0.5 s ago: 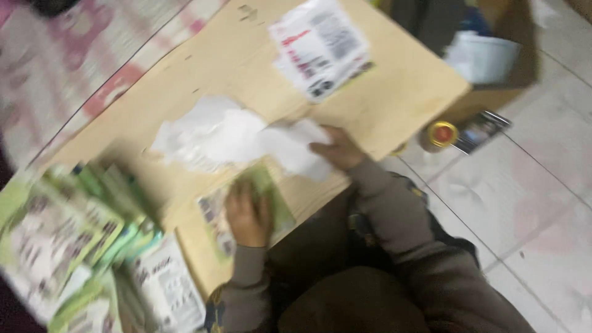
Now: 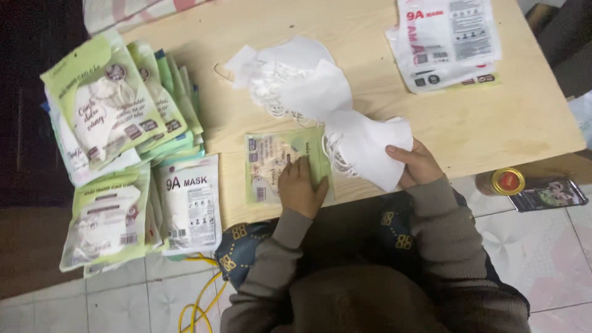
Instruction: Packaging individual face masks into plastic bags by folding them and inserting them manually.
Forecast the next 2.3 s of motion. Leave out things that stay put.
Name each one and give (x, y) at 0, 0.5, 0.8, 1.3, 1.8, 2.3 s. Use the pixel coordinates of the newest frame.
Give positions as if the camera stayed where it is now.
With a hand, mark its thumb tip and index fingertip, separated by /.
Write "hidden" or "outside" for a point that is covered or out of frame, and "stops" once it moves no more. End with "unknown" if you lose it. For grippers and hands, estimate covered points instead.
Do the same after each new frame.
stack of white face masks: (368, 148) (323, 179) (328, 176) (335, 179) (328, 176) (299, 168)
green and clear plastic mask bag: (287, 165) (283, 166) (278, 162) (276, 163) (287, 160) (300, 162)
left hand: (327, 181)/(307, 159) (315, 180)/(303, 174) (301, 176)/(295, 178) (299, 170)/(298, 167) (305, 172)/(303, 166) (320, 177)/(319, 172)
right hand: (384, 150)/(381, 132) (341, 174)/(332, 157) (344, 169)/(339, 155) (347, 170)/(340, 158) (335, 181)/(334, 162) (325, 177)/(327, 173)

